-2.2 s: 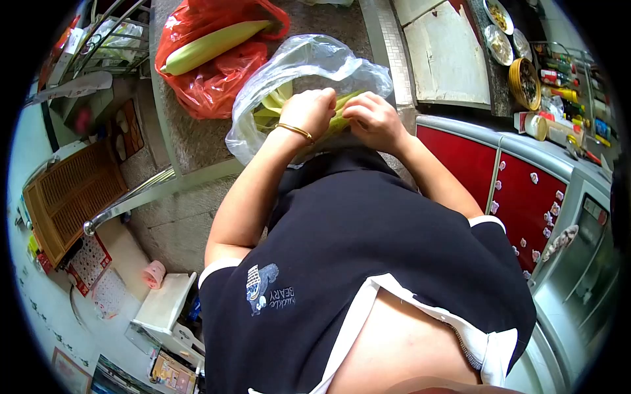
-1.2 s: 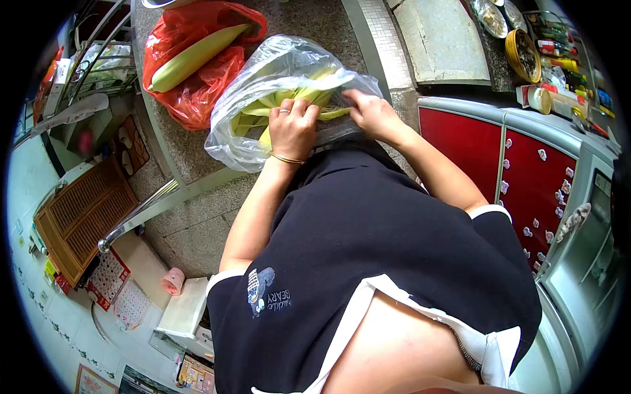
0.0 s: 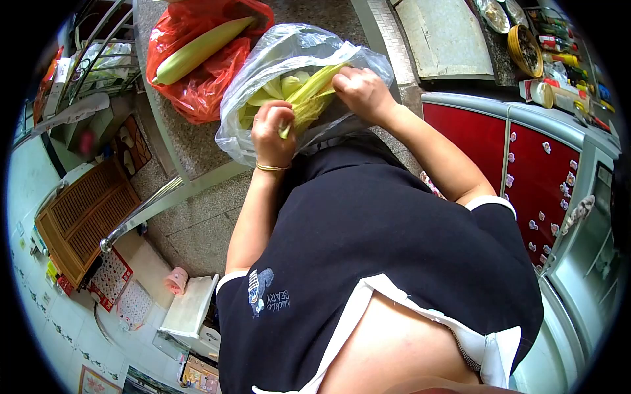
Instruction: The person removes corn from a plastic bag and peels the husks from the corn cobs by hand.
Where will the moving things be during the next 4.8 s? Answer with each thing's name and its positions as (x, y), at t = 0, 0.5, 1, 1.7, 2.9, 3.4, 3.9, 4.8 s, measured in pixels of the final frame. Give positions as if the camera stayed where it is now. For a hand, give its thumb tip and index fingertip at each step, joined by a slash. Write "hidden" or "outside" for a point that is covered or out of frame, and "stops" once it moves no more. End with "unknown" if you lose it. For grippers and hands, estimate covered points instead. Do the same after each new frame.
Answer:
left hand: (289, 117)/(291, 116) (307, 121)/(304, 101) (298, 113)/(298, 111) (238, 99)/(251, 107) (311, 117)/(304, 103) (323, 108)/(316, 97) (325, 114)/(317, 108) (327, 106)/(323, 104)
right hand: (340, 88)/(340, 85) (338, 94)/(335, 88) (334, 91)/(328, 85) (340, 99)/(328, 80) (348, 85)/(324, 86) (343, 94)/(322, 88) (342, 97)/(322, 92) (343, 89)/(318, 91)

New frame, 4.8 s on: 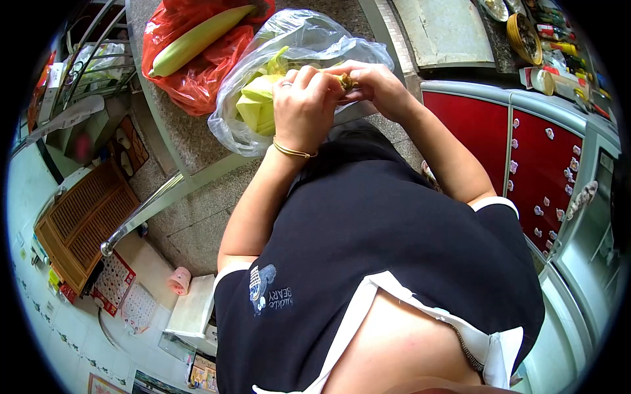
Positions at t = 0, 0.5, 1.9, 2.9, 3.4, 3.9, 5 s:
ear of corn in green husk: (320, 87) (321, 84) (321, 83) (318, 80) (319, 77) (350, 75) (310, 50)
bunch of outer corn husks: hidden hidden (257, 81) (262, 62) (261, 64) (269, 69) (254, 68)
left hand: (337, 88)/(334, 86) (328, 94)/(328, 92) (305, 106)/(309, 96) (252, 71)/(265, 87) (274, 80)/(277, 102) (332, 108)/(307, 74) (322, 81)/(295, 58)
right hand: (353, 72)/(326, 74) (342, 71)/(326, 73) (345, 64)/(330, 67) (330, 70)/(328, 66) (319, 67)/(319, 65) (356, 65)/(354, 63) (329, 43)/(328, 22)

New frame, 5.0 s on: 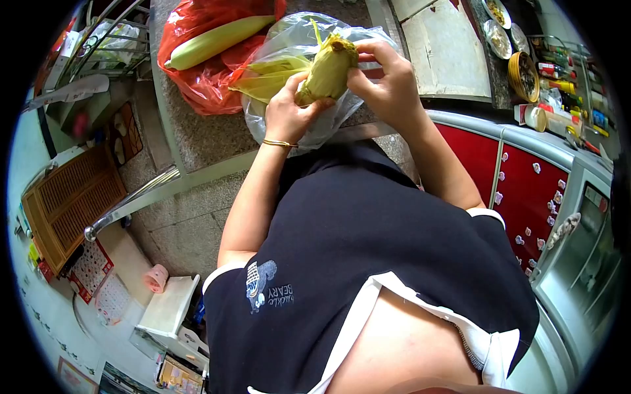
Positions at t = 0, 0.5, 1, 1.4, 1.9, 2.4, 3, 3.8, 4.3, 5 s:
ear of corn in green husk: (327, 72) (317, 76) (287, 80) (286, 88) (279, 93) (290, 100) (302, 95) (324, 53) (352, 75) (380, 80)
bunch of outer corn husks: (271, 79) (268, 78) (308, 84) (333, 90) (336, 94) (346, 91) (337, 75) (275, 71) (277, 79) (302, 96)
left hand: (332, 102)/(310, 76) (320, 112)/(299, 75) (323, 90)/(305, 75) (314, 90)/(302, 68) (301, 95)/(288, 72) (324, 112)/(286, 82) (330, 97)/(307, 79) (337, 92)/(308, 55) (309, 91)/(311, 66) (285, 105)/(291, 83)
right hand: (348, 69)/(350, 50) (352, 59)/(355, 55) (339, 89)/(339, 89) (347, 91)/(344, 88) (355, 88)/(353, 88) (361, 88)/(356, 75) (338, 99)/(337, 79) (329, 102)/(345, 40) (331, 86)/(340, 58) (401, 74)/(400, 58)

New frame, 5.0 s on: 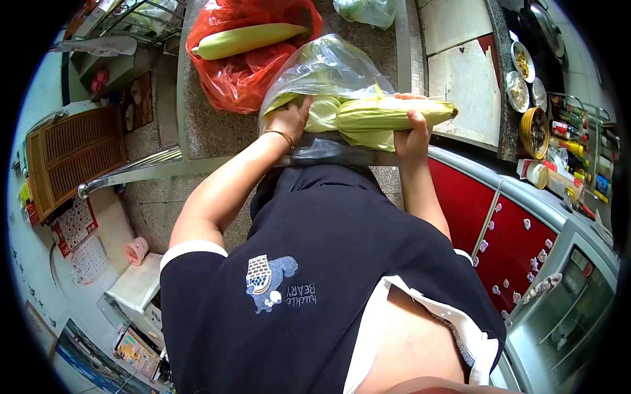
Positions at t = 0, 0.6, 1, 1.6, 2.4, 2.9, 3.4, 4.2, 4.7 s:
ear of corn in green husk: (389, 114) (377, 101) (375, 101) (346, 75) (353, 49) (414, 92) (399, 105) (469, 114) (469, 154)
bunch of outer corn husks: (314, 112) (306, 114) (320, 120) (324, 123) (333, 130) (330, 123) (317, 128) (331, 129) (321, 97)
left hand: (296, 117)/(306, 96) (352, 129)/(334, 92) (332, 115)/(326, 98) (334, 115)/(324, 103) (345, 121)/(340, 121) (348, 125)/(332, 88) (355, 137)/(357, 85) (326, 145)/(321, 122) (335, 80)/(339, 66)
right hand: (410, 113)/(414, 97) (385, 90)/(388, 79) (394, 90)/(387, 81) (356, 35)/(354, 36) (428, 17)/(401, 7) (467, 83)/(454, 69) (473, 100)/(452, 73) (520, 117)/(511, 81) (522, 165)/(516, 137)

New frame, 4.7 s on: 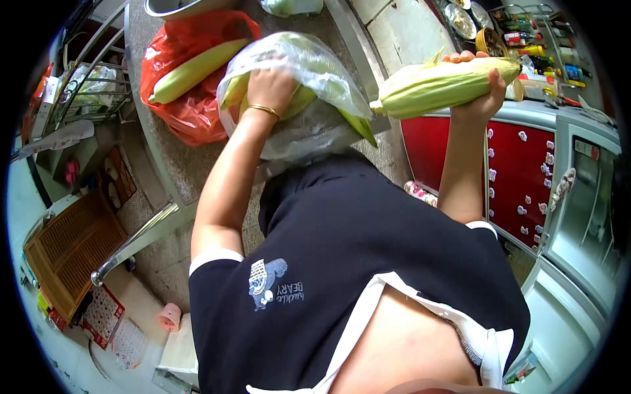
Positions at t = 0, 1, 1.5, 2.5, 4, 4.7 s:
ear of corn in green husk: (444, 86) (338, 99) (335, 105) (423, 82) (352, 74) (358, 70)
left hand: (293, 73)/(291, 59) (301, 119)/(300, 107) (265, 101)/(281, 101) (288, 143)/(271, 120) (304, 113)/(302, 107) (307, 92)/(303, 87)
right hand: (494, 73)/(477, 53) (351, 90)/(346, 75) (344, 107)/(342, 78) (457, 76)/(426, 56) (365, 59)/(347, 52) (369, 56)/(354, 47)

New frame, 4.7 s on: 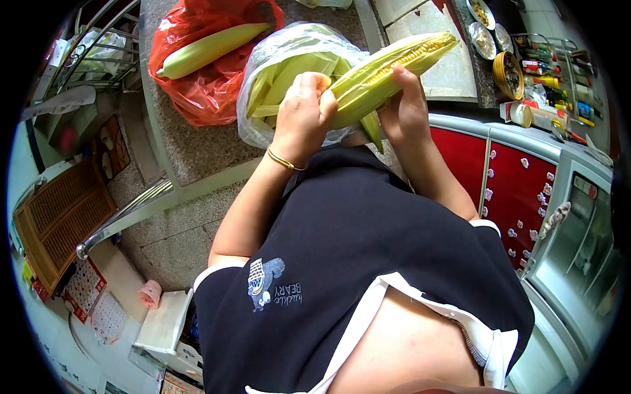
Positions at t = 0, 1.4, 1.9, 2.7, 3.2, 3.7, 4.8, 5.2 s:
ear of corn in green husk: (385, 78) (364, 89) (386, 89) (417, 89) (400, 79) (394, 72) (384, 90) (389, 90)
pale inner corn husks: hidden (233, 51) (232, 61) (278, 100) (278, 100) (278, 100) hidden hidden
left hand: (328, 90)/(324, 84) (278, 65)/(302, 71) (246, 67)/(262, 89) (365, 104)/(363, 88) (367, 102)/(356, 92) (372, 68)/(367, 63) (269, 60)/(284, 64) (341, 107)/(325, 93)
right hand: (400, 66)/(384, 54) (391, 80)/(370, 63) (420, 78)/(401, 57) (445, 88)/(421, 58) (408, 80)/(400, 60) (366, 92)/(375, 64) (415, 77)/(392, 60) (398, 92)/(380, 65)

